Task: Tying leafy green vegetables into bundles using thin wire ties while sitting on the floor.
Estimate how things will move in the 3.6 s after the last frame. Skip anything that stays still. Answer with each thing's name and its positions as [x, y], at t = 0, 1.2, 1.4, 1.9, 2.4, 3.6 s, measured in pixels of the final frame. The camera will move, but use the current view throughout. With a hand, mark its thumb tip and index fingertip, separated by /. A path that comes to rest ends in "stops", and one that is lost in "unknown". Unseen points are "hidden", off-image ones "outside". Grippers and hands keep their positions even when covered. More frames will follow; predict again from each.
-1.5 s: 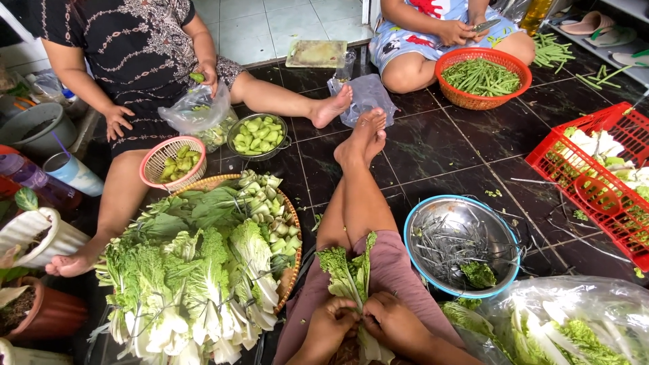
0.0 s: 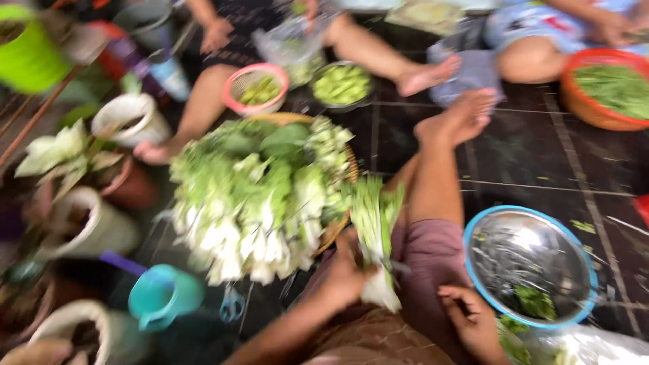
bundle of napa cabbage leaves: [376, 243] [315, 206] stops
right hand: [448, 299]/[441, 292] [540, 341]/[533, 327] [589, 341]/[584, 330] [520, 279]/[508, 272] [556, 245]/[543, 234] [472, 344]/[467, 325]

